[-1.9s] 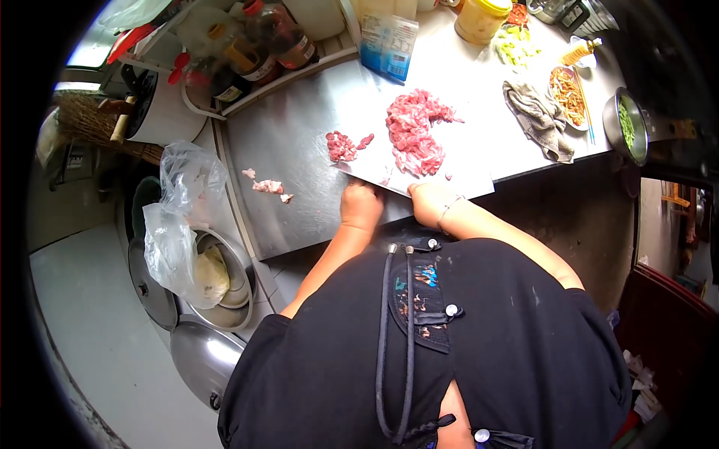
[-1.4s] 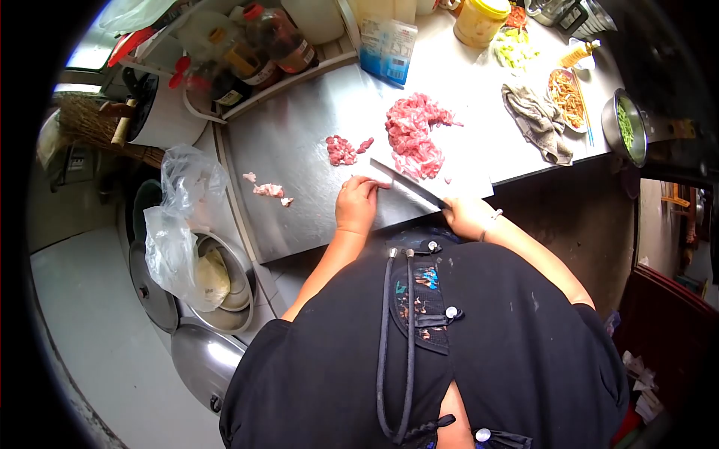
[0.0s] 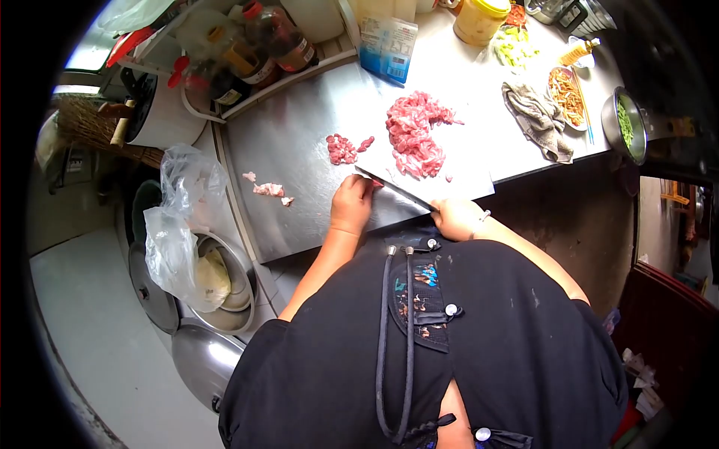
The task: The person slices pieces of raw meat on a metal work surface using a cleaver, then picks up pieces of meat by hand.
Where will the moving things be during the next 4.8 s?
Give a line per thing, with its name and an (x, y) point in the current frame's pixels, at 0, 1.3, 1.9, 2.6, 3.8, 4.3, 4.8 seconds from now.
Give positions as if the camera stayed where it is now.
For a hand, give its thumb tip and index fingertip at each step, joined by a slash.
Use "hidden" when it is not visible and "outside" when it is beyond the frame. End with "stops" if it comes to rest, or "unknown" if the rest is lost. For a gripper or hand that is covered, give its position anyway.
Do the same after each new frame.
steel cleaver: (402, 191) (395, 193) (410, 191) (440, 182) hidden (435, 191) (435, 190)
strip of raw meat: (375, 184) hidden (372, 186) (405, 177) (406, 183) (410, 181) (412, 182)
left hand: (373, 187)/(371, 182) (360, 190)/(357, 189) (367, 187)/(365, 183) (394, 182)/(392, 175) (396, 185)/(400, 178) (405, 182)/(407, 175) (406, 183)/(408, 177)
right hand: (435, 215)/(433, 208) (438, 215)/(427, 207) (440, 214)/(436, 209) (467, 213)/(466, 208) unknown

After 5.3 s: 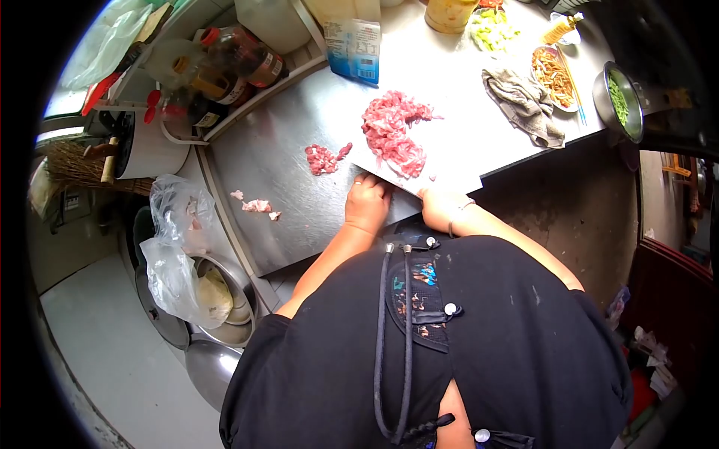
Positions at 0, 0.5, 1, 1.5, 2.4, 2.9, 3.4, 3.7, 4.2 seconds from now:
steel cleaver: (395, 178) (422, 182) (412, 193) (392, 174) (407, 194) (401, 191) (401, 188) (417, 187) (407, 201)
strip of raw meat: (395, 185) (396, 184) (391, 186) (388, 187) (382, 191) (383, 192) stops
left hand: (387, 190)/(388, 184) (387, 189)/(387, 185) (387, 190)/(387, 185) (389, 191)/(389, 186) (380, 194)/(380, 189) (382, 193)/(381, 191) (380, 195)/(380, 191) (377, 199)/(377, 193) (373, 202)/(372, 196)
right hand: (429, 204)/(424, 200) (451, 212)/(452, 210) (449, 218)/(446, 213) (425, 205)/(421, 201) (437, 221)/(440, 217) (435, 217)/(435, 216) (432, 210)/(433, 208) (444, 217)/(448, 215) (440, 225)/(439, 223)

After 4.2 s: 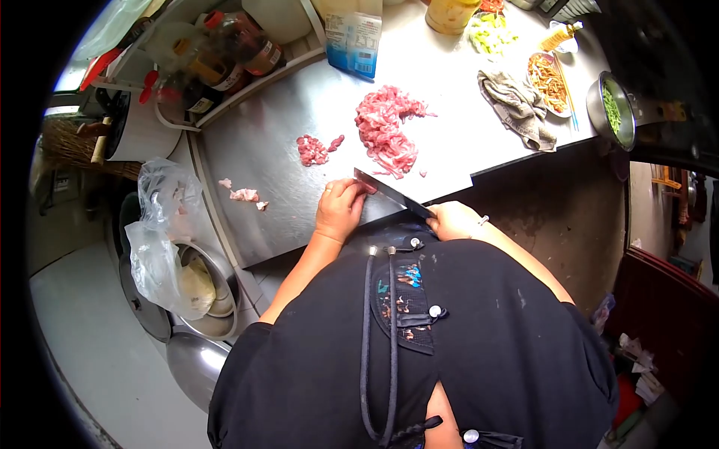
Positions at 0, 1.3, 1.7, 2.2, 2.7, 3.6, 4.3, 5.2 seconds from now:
steel cleaver: (397, 195) (375, 175) (402, 173) (425, 170) (401, 186) (404, 141) (401, 165) (445, 131)
strip of raw meat: (368, 189) hidden (378, 172) (392, 164) hidden hidden hidden hidden
left hand: (363, 195)/(362, 188) (369, 189)/(369, 185) (367, 181)/(369, 176) (381, 164)/(385, 152) (343, 180)/(343, 173) (318, 208)/(318, 200) (343, 173)/(342, 163) (314, 144)/(305, 134)
right hand: (429, 221)/(428, 218) (409, 204)/(407, 202) (431, 203)/(432, 199) (448, 204)/(448, 199) (437, 201)/(438, 198) (440, 173)/(437, 168) (438, 185)/(429, 159) (461, 165)/(466, 144)

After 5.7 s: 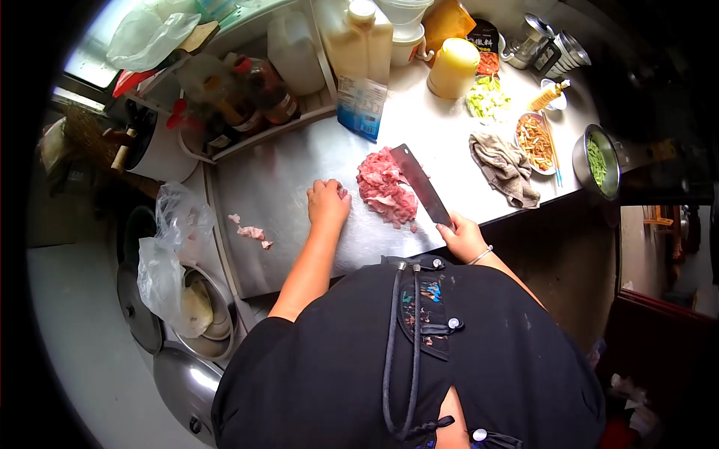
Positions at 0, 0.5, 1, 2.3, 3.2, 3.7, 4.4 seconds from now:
steel cleaver: (426, 192) (422, 169) (416, 162) (423, 181) stops
small clump of raw meat pieces: (340, 194) (324, 209) (338, 214) (331, 201) (501, 278) (504, 289) (536, 324)
left hand: (347, 199)/(337, 187) (318, 207)/(317, 201) (336, 218)/(335, 211) (336, 207)/(335, 205) (360, 210)/(356, 203) (340, 220)/(335, 220) (406, 220)/(407, 214)
right hand: (437, 227)/(438, 215) (434, 208)/(440, 186) (419, 203)/(427, 176) (417, 244)/(417, 230) (506, 261)/(497, 262) (510, 273)/(501, 274) (542, 311)/(538, 309)

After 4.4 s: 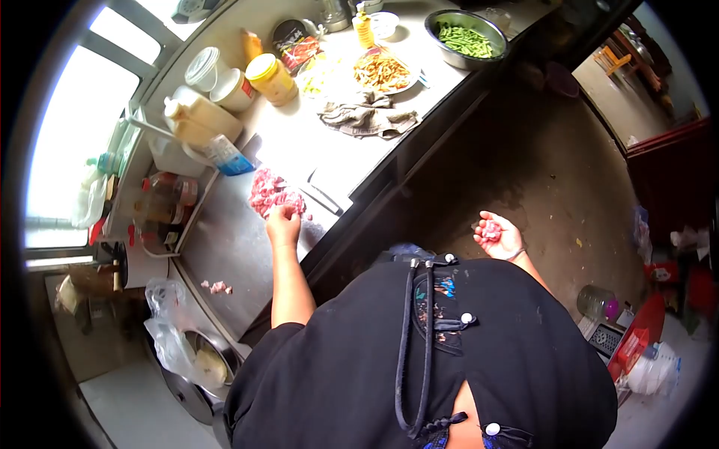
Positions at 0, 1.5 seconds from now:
left hand: (293, 213)/(293, 209) (541, 199)/(549, 195)
right hand: (492, 214)/(484, 214) (539, 184)/(535, 187)

